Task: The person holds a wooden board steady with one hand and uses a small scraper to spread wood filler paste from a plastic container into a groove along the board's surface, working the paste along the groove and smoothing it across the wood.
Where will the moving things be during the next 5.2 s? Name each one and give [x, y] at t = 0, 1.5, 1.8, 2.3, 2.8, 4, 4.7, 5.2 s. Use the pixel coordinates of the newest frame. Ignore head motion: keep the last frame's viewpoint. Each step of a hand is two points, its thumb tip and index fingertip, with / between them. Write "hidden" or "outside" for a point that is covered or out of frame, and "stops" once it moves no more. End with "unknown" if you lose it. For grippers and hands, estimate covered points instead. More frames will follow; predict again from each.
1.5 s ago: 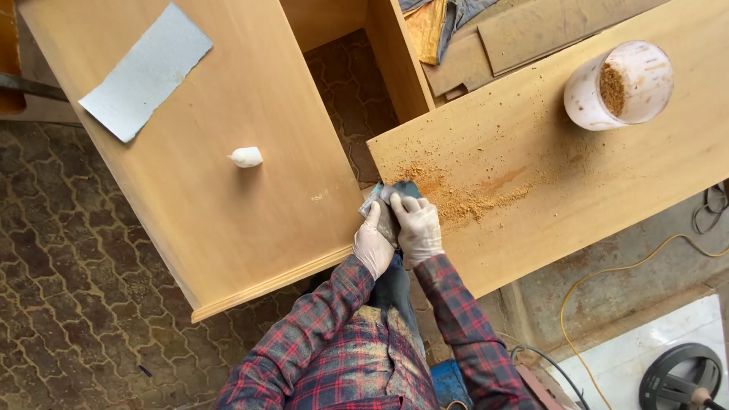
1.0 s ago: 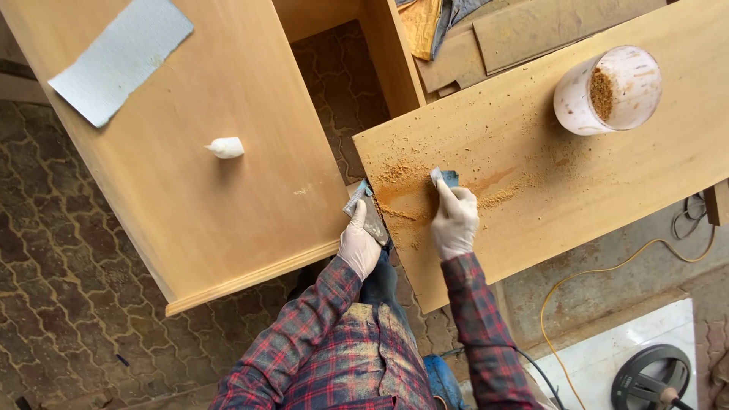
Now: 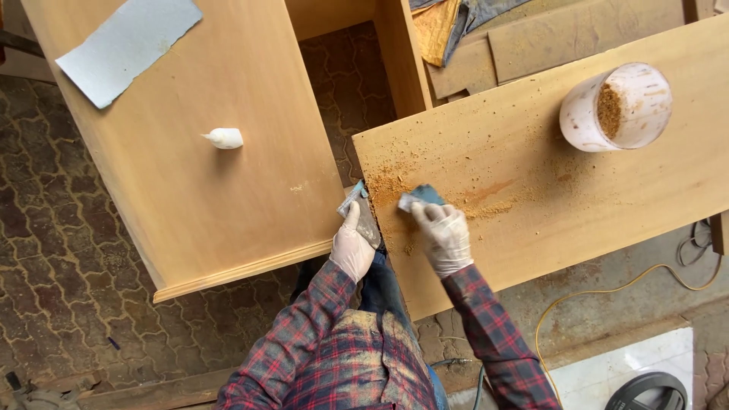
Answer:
small blue scraper: [421, 198] [420, 222] [502, 191] [482, 197] [511, 175] [480, 192] [505, 174] [496, 182]
right hand: [432, 216]/[417, 202] [411, 235]/[412, 216] [500, 208]/[496, 190] [481, 215]/[479, 198] [507, 195]/[502, 179] [487, 207]/[476, 195] [511, 185]/[509, 169] [497, 193]/[487, 189]

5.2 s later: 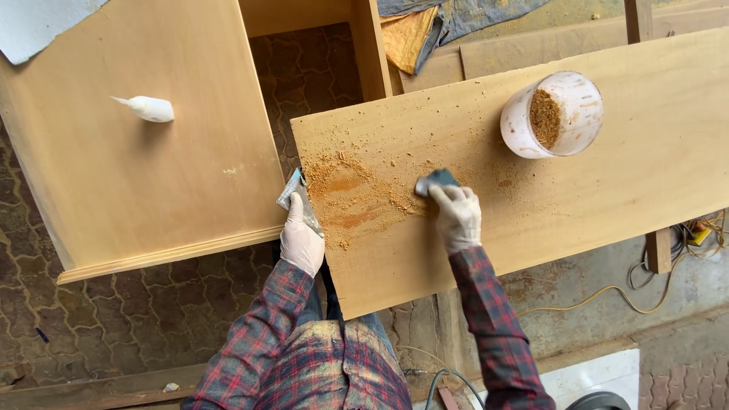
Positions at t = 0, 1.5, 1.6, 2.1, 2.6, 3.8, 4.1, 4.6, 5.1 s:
small blue scraper: [436, 182] [407, 190] [411, 178] [432, 192] [423, 180] [452, 166] [439, 180] [406, 216] [444, 193]
right hand: [437, 194]/[427, 189] [397, 202]/[401, 190] [398, 193]/[400, 183] [434, 208]/[427, 192] [424, 196]/[419, 185] [452, 183]/[446, 169] [439, 195]/[434, 185] [409, 233]/[398, 220] [527, 163]/[567, 135]

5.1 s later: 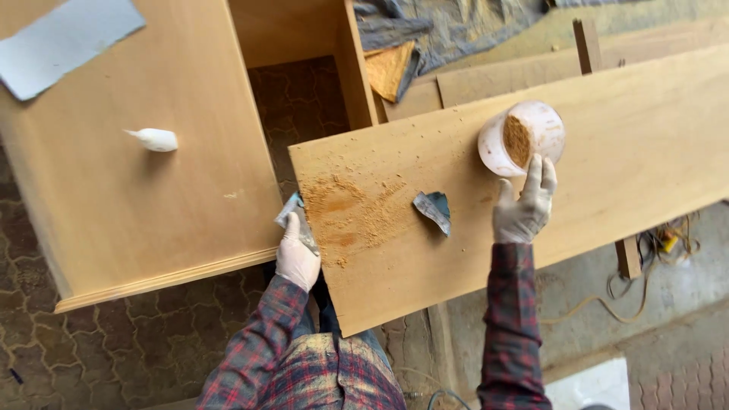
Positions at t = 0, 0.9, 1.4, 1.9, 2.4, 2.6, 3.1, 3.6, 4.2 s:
small blue scraper: [434, 211] [434, 211] [426, 203] [421, 193] [376, 191] [398, 204] [357, 182] [310, 175] [354, 196]
wide gray metal scraper: [297, 220] [264, 211] [293, 218] stops
plastic container of wood filler: [522, 138] [160, 197] [152, 203] stops
left hand: [289, 215]/[299, 218] [235, 192]/[254, 190] [295, 216]/[305, 222] [292, 218]/[306, 211] [293, 212]/[303, 225] [293, 216]/[298, 232] [292, 209]/[306, 213] stops
right hand: [505, 180]/[537, 155] [204, 225]/[191, 216] [424, 224]/[429, 208] [421, 214]/[419, 201] [386, 205]/[383, 191] [391, 218]/[394, 208] [361, 197]/[363, 185] [318, 188]/[314, 184] [356, 210]/[352, 193]

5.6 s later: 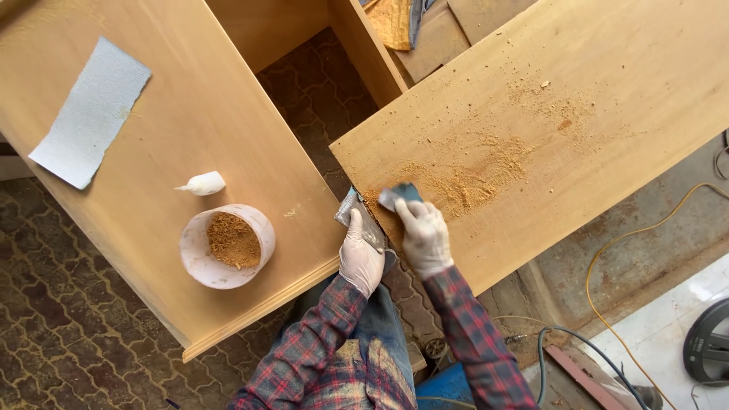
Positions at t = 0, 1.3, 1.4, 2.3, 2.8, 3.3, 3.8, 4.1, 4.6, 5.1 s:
small blue scraper: [400, 196] [397, 181] [417, 186] [449, 188] [406, 190] [418, 167] [457, 176] [474, 155] [482, 172] [552, 136]
wide gray metal scraper: [360, 219] [366, 229] [365, 228] [368, 230] [366, 227] [370, 228] stops
left hand: [352, 210]/[370, 198] [356, 223]/[372, 208] [354, 222]/[370, 206] [360, 224]/[369, 209] stops
right hand: [411, 207]/[401, 196] [401, 197]/[398, 183] [406, 205]/[408, 191] [444, 202]/[441, 183] [407, 206]/[397, 189] [418, 184]/[411, 166] [454, 191]/[452, 183] [475, 172]/[470, 155] [475, 183]/[475, 173] [548, 150]/[543, 140]

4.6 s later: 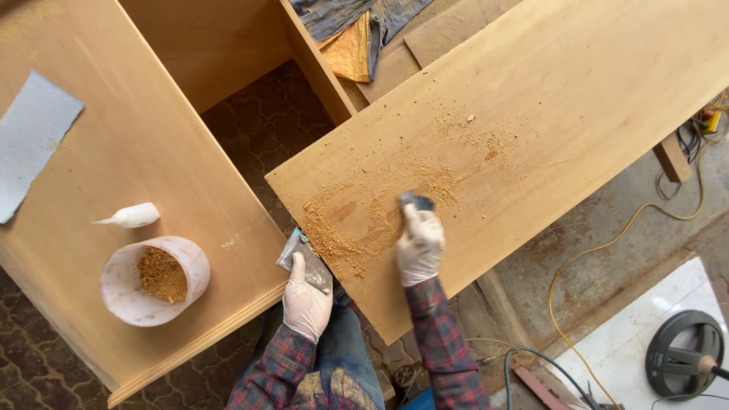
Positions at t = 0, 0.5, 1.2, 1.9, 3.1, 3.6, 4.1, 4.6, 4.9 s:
small blue scraper: [416, 202] [476, 169] [492, 146] [486, 151] [492, 144] [470, 177] [460, 177] [484, 166] [489, 157]
right hand: [410, 212]/[410, 203] [474, 181]/[469, 172] [482, 164]/[481, 153] [491, 163]/[484, 152] [498, 161]/[489, 145] [473, 193]/[465, 179] [462, 193]/[454, 180] [479, 176]/[475, 169] [487, 172]/[484, 161]

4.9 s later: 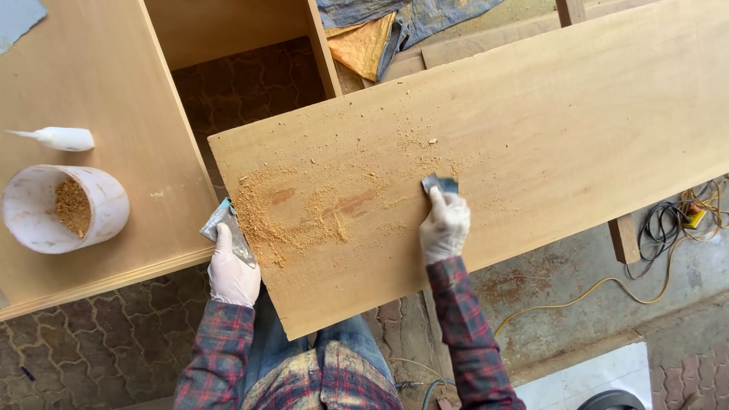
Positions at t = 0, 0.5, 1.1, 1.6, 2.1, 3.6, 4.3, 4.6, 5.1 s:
small blue scraper: [440, 184] [426, 200] [434, 186] [411, 196] [368, 198] [493, 187] [338, 213] [444, 179] [341, 200]
left hand: [216, 225]/[235, 209] [217, 225]/[238, 215] [223, 227]/[244, 221] [225, 224]/[246, 218] [220, 229]/[242, 216] [214, 228]/[238, 218] [217, 227]/[241, 216] [219, 222]/[234, 224] [224, 227]/[236, 227]
right hand: [434, 199]/[433, 187] [429, 211]/[427, 197] [435, 202]/[431, 187] [416, 209]/[411, 195] [371, 215]/[358, 197] [485, 196]/[483, 184] [339, 224]/[328, 207] [440, 192]/[435, 178] [340, 216]/[327, 199]

